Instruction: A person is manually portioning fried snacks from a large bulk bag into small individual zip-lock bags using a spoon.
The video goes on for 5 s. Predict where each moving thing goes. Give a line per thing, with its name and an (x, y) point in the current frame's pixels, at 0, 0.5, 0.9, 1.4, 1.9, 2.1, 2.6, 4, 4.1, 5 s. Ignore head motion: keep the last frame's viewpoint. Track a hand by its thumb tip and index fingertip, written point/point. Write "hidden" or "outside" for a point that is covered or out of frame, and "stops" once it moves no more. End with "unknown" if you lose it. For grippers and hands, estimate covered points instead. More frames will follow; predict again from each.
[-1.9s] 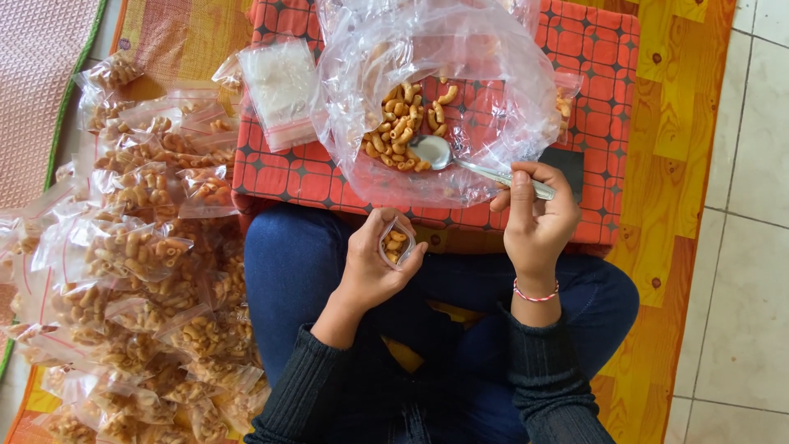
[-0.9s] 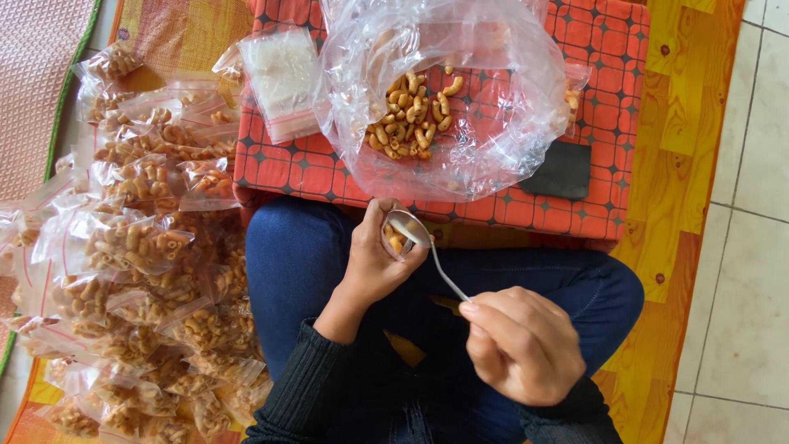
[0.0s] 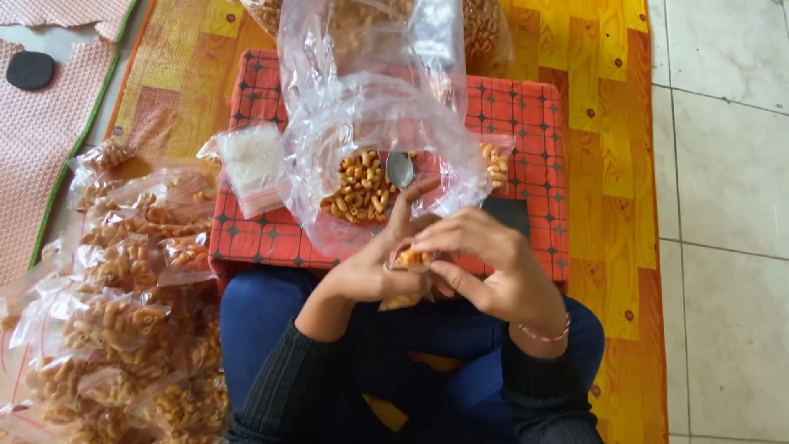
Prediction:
small clear zip-lock bag: (408, 271) (414, 265) (415, 264) (412, 254) (409, 249) (412, 250) (421, 260) hidden hidden hidden
left hand: (429, 286)/(438, 183) (438, 278)/(429, 278) (423, 263)/(440, 244) (425, 235)/(429, 231) (425, 239)/(423, 237) (423, 238)/(416, 242) (416, 259)/(421, 257) (294, 204)/(292, 184) (291, 199)/(291, 189) (328, 306)/(314, 309)
right hand: (427, 261)/(416, 248) (430, 258)/(430, 240) (451, 214)/(446, 205) (427, 227)/(423, 229) (423, 235)/(423, 239) (422, 233)/(431, 241) (436, 251)/(449, 256) (401, 257)/(407, 260) (399, 262)/(405, 266) (623, 400)/(622, 394)

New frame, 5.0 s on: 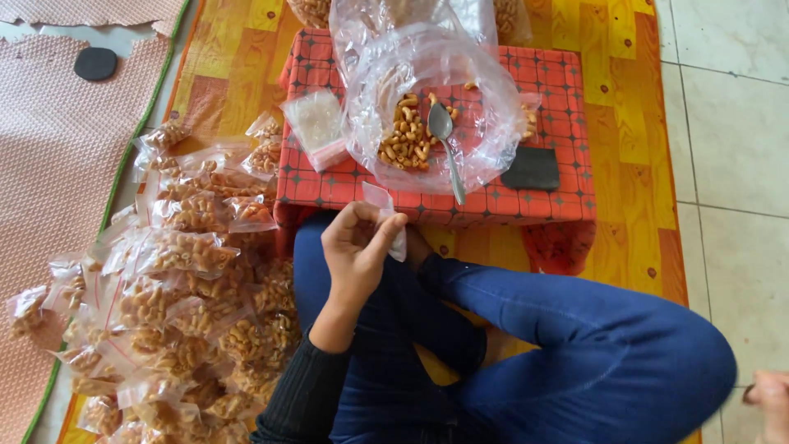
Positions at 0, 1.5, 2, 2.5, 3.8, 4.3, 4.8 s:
metal spoon: (449, 153) (449, 153) (456, 145) (484, 139) (566, 102) (509, 84) (488, 111)
small clear zip-lock bag: (386, 220) (437, 233) (387, 185) (388, 177) (447, 132) (465, 131) (469, 116)
left hand: (398, 221)/(386, 224) (440, 254)/(445, 177) (420, 194)/(395, 159) (423, 183)/(387, 147) (459, 141)/(437, 104) (482, 134)/(461, 100) (499, 121)/(473, 100)
right hand: (645, 348)/(644, 344) (433, 251)/(429, 230) (455, 165)/(468, 148) (505, 131)/(509, 122) (637, 43)/(624, 46) (542, 15)/(533, 11) (496, 57)/(489, 72)

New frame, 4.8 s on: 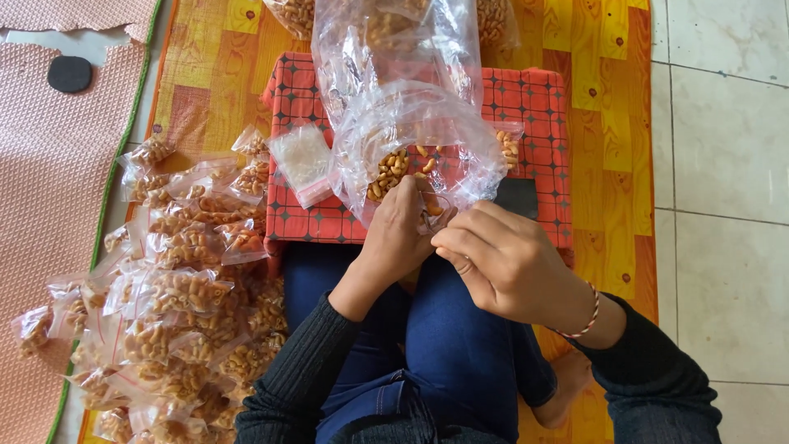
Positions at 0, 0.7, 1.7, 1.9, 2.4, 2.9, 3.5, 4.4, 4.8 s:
metal spoon: (441, 229) (491, 216) (436, 212) (450, 211) (463, 239) (482, 227) (438, 211) (469, 225) (396, 263)
small clear zip-lock bag: (429, 212) (378, 229) (359, 244) (367, 243) (410, 246) (386, 246) stops
left hand: (456, 217)/(433, 197) (404, 218)/(401, 205) (383, 241)/(372, 231) (388, 243)/(377, 228) (426, 253)/(405, 227) (403, 248)/(384, 230) (398, 251)/(385, 238) (405, 249)/(385, 238) (413, 246)/(386, 234)
right hand: (433, 241)/(430, 243) (537, 224)/(529, 224) (469, 218)/(462, 215) (490, 215)/(482, 212) (492, 228)/(487, 229) (531, 240)/(528, 241) (469, 219)/(460, 216) (522, 216)/(517, 211) (419, 279)/(410, 277)

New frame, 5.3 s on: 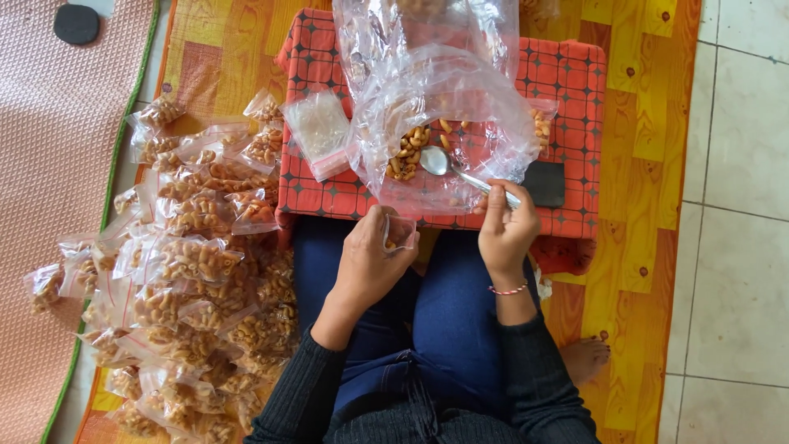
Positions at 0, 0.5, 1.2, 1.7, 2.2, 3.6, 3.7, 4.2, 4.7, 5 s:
metal spoon: (466, 176) (459, 190) (455, 256) (484, 180) (457, 186) (480, 178) (464, 176) (458, 185) (477, 251) (433, 275)
right hand: (497, 186)/(488, 180) (496, 195)/(487, 193) (494, 267)/(482, 267) (518, 189)/(508, 186) (491, 190)/(481, 187) (513, 187)/(507, 180) (494, 186)/(487, 182) (493, 189)/(486, 186) (515, 254)/(508, 253) (451, 301)/(449, 293)

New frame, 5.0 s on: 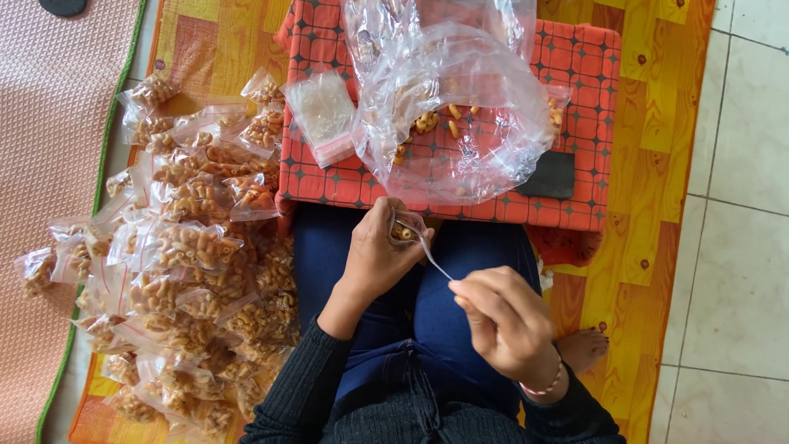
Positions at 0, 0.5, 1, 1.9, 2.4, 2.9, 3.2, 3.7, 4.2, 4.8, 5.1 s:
metal spoon: (438, 266) (455, 166) (463, 166) (473, 178) (451, 174) stops
small clear zip-lock bag: (406, 228) (385, 229) (391, 227) (394, 220) (411, 230) (420, 246) (419, 248) (424, 252) (431, 272) (419, 281) (321, 276)
left hand: (431, 234)/(405, 211) (411, 229)/(386, 211) (418, 228)/(393, 211) (417, 244)/(394, 193) (423, 248)/(409, 197) (442, 260)/(434, 235) (435, 245)/(433, 231) (432, 242)/(439, 236) (430, 255)/(432, 254) (423, 261)/(421, 268) (304, 258)/(308, 263)
right hand: (455, 293)/(453, 284) (481, 174)/(474, 171) (501, 170)/(492, 167) (507, 190)/(502, 182) (438, 229)/(449, 194) (430, 241)/(433, 238) (434, 241)/(427, 236) (435, 249)/(426, 242) (454, 253)/(463, 241) (432, 255)/(433, 261) (434, 271)/(434, 273)

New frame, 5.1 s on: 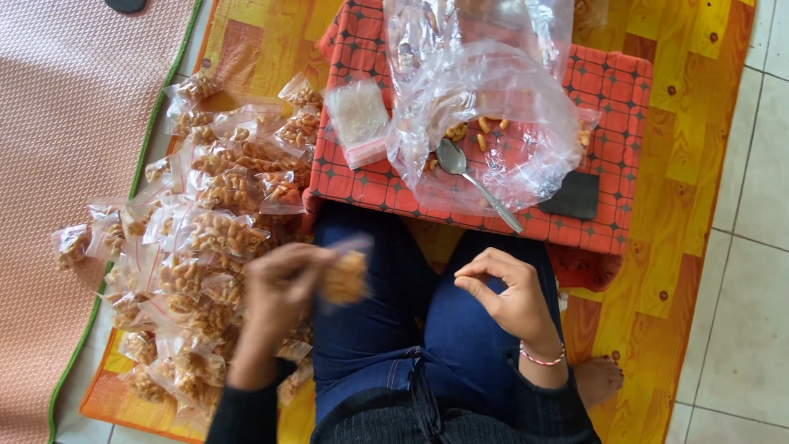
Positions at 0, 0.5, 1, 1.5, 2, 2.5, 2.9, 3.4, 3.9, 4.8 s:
metal spoon: (477, 186) (477, 186) (477, 186) (477, 186) (477, 186) (477, 186) (477, 186) (477, 186) (483, 187) (529, 135)
small clear zip-lock bag: hidden hidden hidden hidden (421, 237) (442, 253) (448, 248) (453, 268) (420, 245) (409, 250)
stack of empty zip-lock bags: (360, 122) (360, 122) (362, 129) (365, 151) (358, 163) stops
left hand: (330, 255)/(333, 260) (155, 253)/(135, 245) (242, 221)/(234, 208) (347, 158)/(357, 160) (392, 225)/(375, 217) (426, 264)/(425, 266) (454, 290)/(443, 252) (461, 280)/(468, 233) (449, 243)/(437, 226) (435, 248)/(418, 239)
right hand: (456, 277)/(456, 279) (338, 174)/(332, 144) (356, 149)/(356, 149) (354, 176)/(362, 176) (415, 242)/(432, 238) (451, 271)/(482, 267) (451, 268)/(452, 251) (463, 276)/(454, 263) (502, 211)/(516, 194) (526, 155)/(526, 144)

